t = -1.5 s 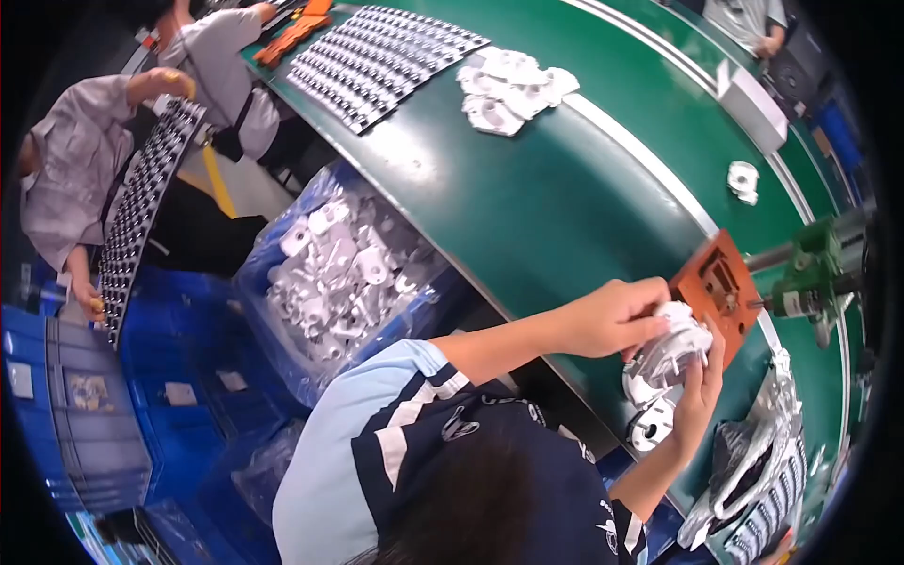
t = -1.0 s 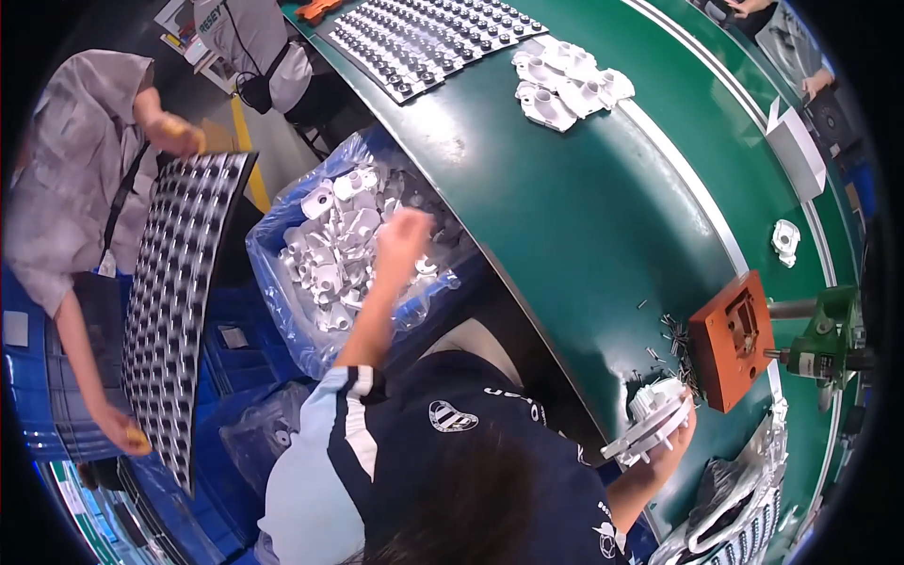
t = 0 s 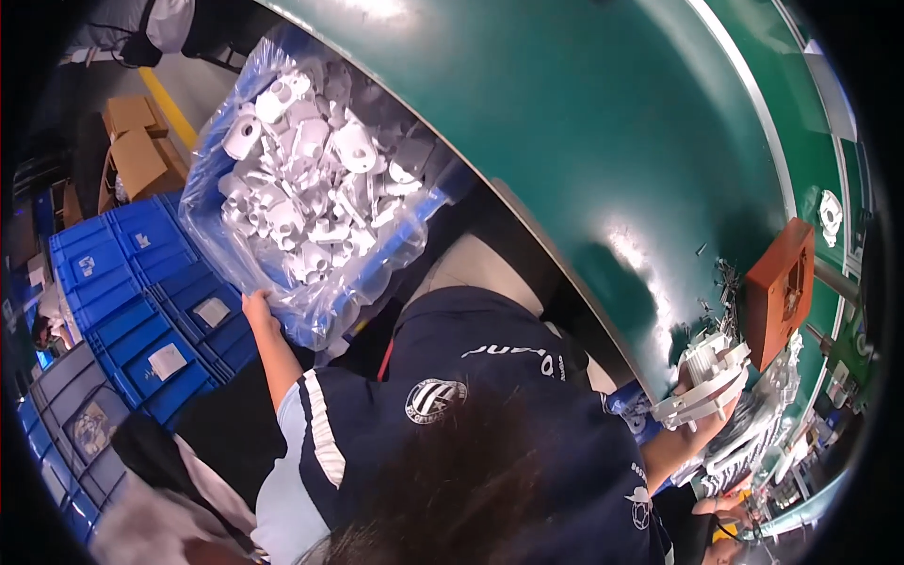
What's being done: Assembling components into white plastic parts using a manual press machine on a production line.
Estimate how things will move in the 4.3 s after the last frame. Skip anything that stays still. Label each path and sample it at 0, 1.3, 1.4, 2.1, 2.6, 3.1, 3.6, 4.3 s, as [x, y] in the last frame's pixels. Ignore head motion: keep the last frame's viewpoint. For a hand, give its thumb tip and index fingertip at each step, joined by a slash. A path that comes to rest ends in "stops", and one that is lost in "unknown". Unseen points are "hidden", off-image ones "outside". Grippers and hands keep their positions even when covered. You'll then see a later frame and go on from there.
white plastic housing assembly: [703, 381] [582, 459] [561, 465] [665, 494] [688, 469] [674, 487] [733, 489] [743, 409]
blue bin of white parts: [318, 184] [303, 208] [275, 242] [276, 301] stops
left hand: [264, 291]/[255, 280] [269, 274]/[255, 263] [231, 290]/[203, 285] [633, 510]/[659, 499] [675, 480]/[685, 472] [655, 495]/[663, 495] [719, 473]/[731, 481] [731, 402]/[739, 403]
right hand: [695, 373]/[733, 355] [599, 463]/[610, 442] [581, 471]/[584, 437] [664, 490]/[687, 476] [659, 528]/[687, 502] outside unknown

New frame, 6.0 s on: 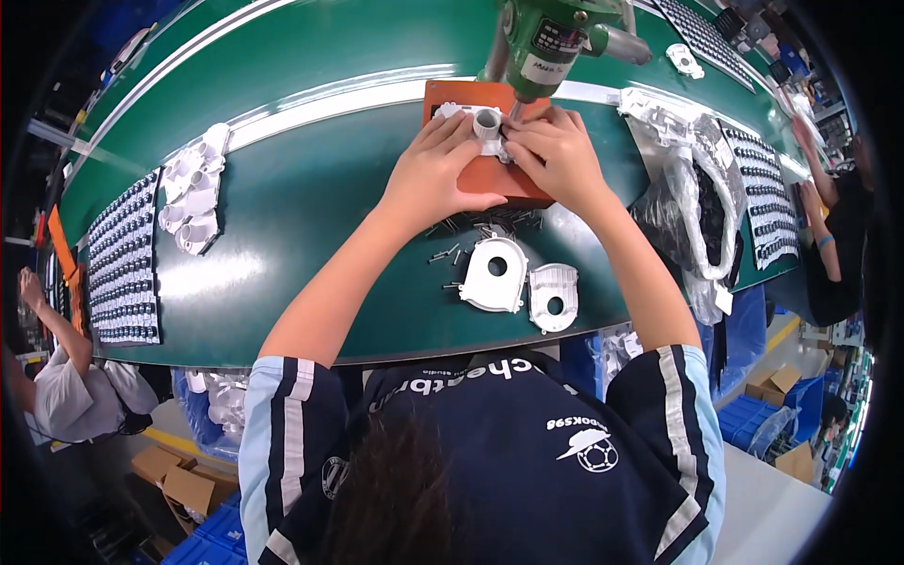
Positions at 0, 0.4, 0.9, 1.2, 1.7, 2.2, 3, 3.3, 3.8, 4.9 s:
white plastic housing assembly: [480, 131] [489, 134] [490, 133] [492, 132] [492, 134] [490, 133] [486, 132] [486, 133] [488, 135] [350, 67]
metal press lever with red knob: [627, 17] [627, 17] [627, 17] [627, 17] [627, 17] [627, 17] [627, 17] [627, 17] [694, 136] outside
right hand: [517, 145]/[514, 130] [561, 226]/[554, 213] [547, 223]/[549, 216] [586, 185]/[586, 168] [515, 121]/[519, 117] [514, 126]/[519, 120] [517, 172]/[515, 140] outside [677, 238]/[710, 220] [700, 191]/[701, 190]

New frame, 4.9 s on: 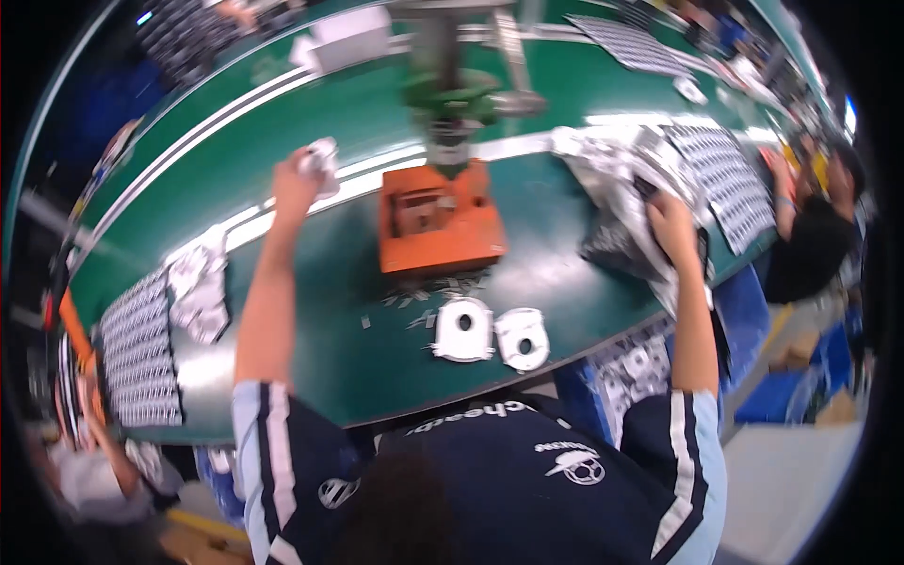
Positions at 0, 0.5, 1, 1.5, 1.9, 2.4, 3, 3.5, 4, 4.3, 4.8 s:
white plastic housing assembly: [321, 167] [375, 125] stops
white plastic cover with hole: [521, 339] [523, 337] [534, 287] [433, 335] [454, 355] [473, 327] [438, 208] stops
white plastic housing with socket: hidden [198, 300] [237, 342] [408, 336] [434, 355] [466, 319] [433, 201] [434, 203] [433, 200] [431, 210] [436, 202]
left hand: [316, 175]/[302, 151] [221, 282]/[205, 272] [236, 344]/[228, 331] [410, 328]/[434, 289] [430, 349]/[444, 328] [442, 318]/[448, 307] [417, 226]/[427, 211] [424, 227]/[425, 215] [422, 225]/[423, 216] [436, 248]/[429, 227] [455, 263]/[439, 219]
right hand: [649, 202]/[651, 201] [515, 344]/[531, 293] [528, 310]/[543, 258] [471, 358]/[437, 333] [469, 390]/[442, 360] [553, 301]/[574, 216] [636, 231]/[638, 230] [636, 227]/[639, 226] [648, 222]/[652, 223] [639, 216]/[643, 216] [463, 201]/[463, 190]

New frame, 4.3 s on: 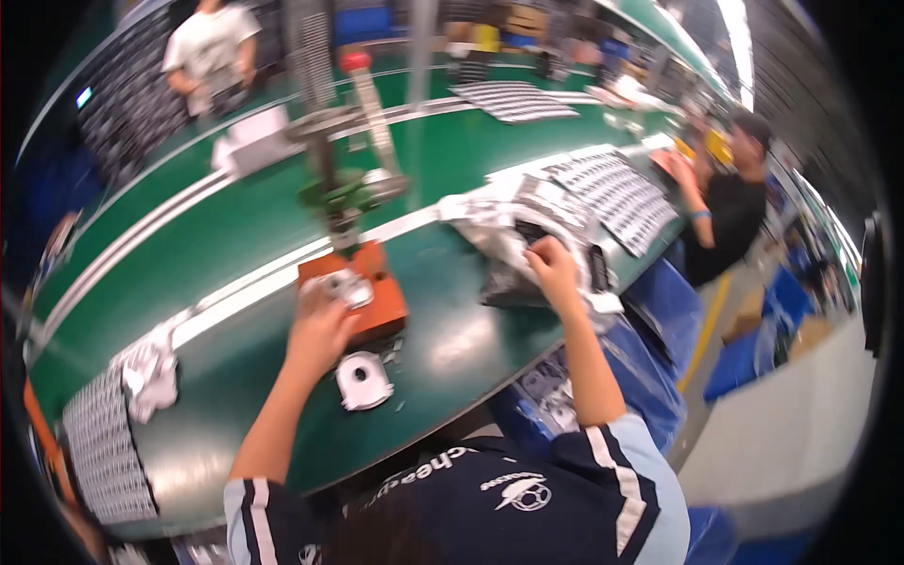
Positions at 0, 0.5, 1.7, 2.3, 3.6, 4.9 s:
white plastic cover with hole: [346, 292] [322, 295] [330, 295] [328, 297] [328, 292] [328, 289]
white plastic housing with socket: [342, 288] [318, 291] [324, 292] [322, 293] [324, 288] [323, 286]
metal press lever with red knob: [373, 116] [373, 116] [373, 116] [373, 116] [373, 116] [371, 139]
left hand: [351, 320]/[342, 303] [370, 330]/[349, 295] stops
right hand: [524, 253]/[529, 251] [367, 277]/[366, 267] [410, 343]/[409, 338] [411, 305]/[412, 299] [365, 273]/[366, 262] [429, 193]/[446, 189]

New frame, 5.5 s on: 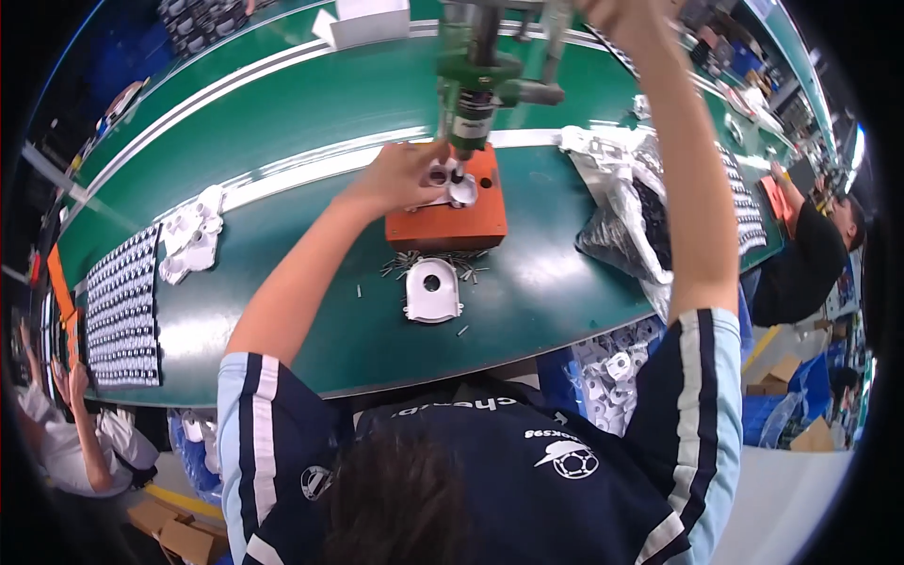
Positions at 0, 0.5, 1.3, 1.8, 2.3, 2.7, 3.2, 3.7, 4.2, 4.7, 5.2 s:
white plastic cover with hole: [449, 186] [319, 114] [561, 105] stops
white plastic cover with hole: [432, 290] [432, 290] [435, 287] [415, 253] [424, 272] [428, 281] [450, 255] [442, 184] stops
white plastic housing with socket: [445, 181] [316, 110] [560, 104] stops
white plastic housing with socket: hidden hidden [203, 243] [384, 246] [402, 262] [414, 276] [439, 245] [437, 178] stops
metal press lever with red knob: [555, 40] [527, 47] stops
small black round cap: hidden hidden hidden hidden hidden hidden hidden hidden hidden [547, 175] [452, 183]
left hand: [453, 186]/[454, 152] [333, 125]/[311, 97] [217, 238]/[196, 239] [362, 254]/[359, 234] [384, 266]/[388, 246] [405, 286]/[404, 257] [432, 277]/[423, 257] [414, 203]/[416, 194] [421, 204]/[418, 200] [445, 234]/[426, 194] [445, 242]/[424, 189]
right hand: outside [562, 226]/[558, 221] [445, 292]/[439, 277] [414, 282]/[414, 244] [423, 296]/[437, 234] [417, 328]/[433, 241] [550, 222]/[561, 191] [646, 228]/[649, 226] [656, 222]/[656, 221] [557, 180]/[554, 171] [460, 192]/[458, 183]

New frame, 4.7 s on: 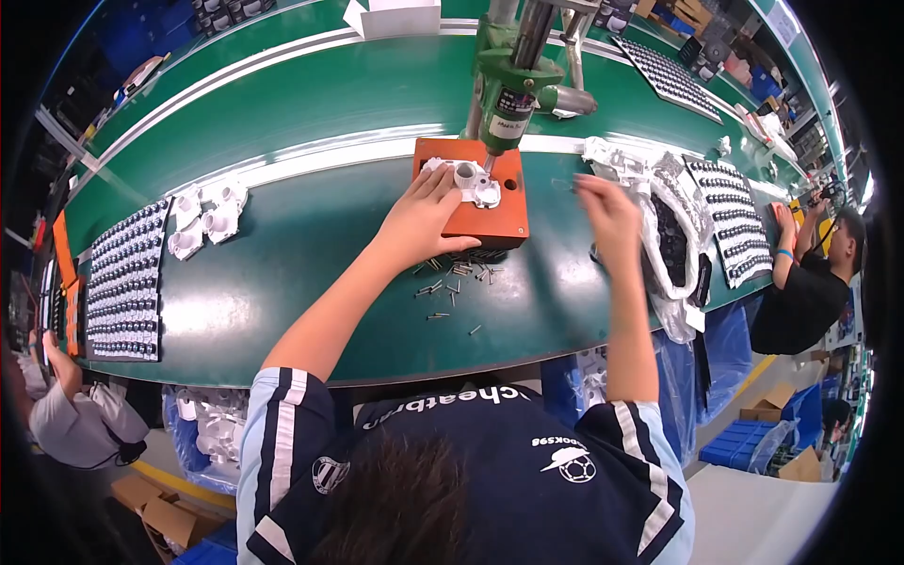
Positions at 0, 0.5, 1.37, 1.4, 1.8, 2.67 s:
small black round cap: [576, 185] [482, 182] stops
right hand: [585, 191]/[584, 182] [490, 192]/[488, 182] [489, 316]/[490, 307] [494, 304]/[496, 296] [503, 177]/[505, 170] [490, 198]/[490, 178]

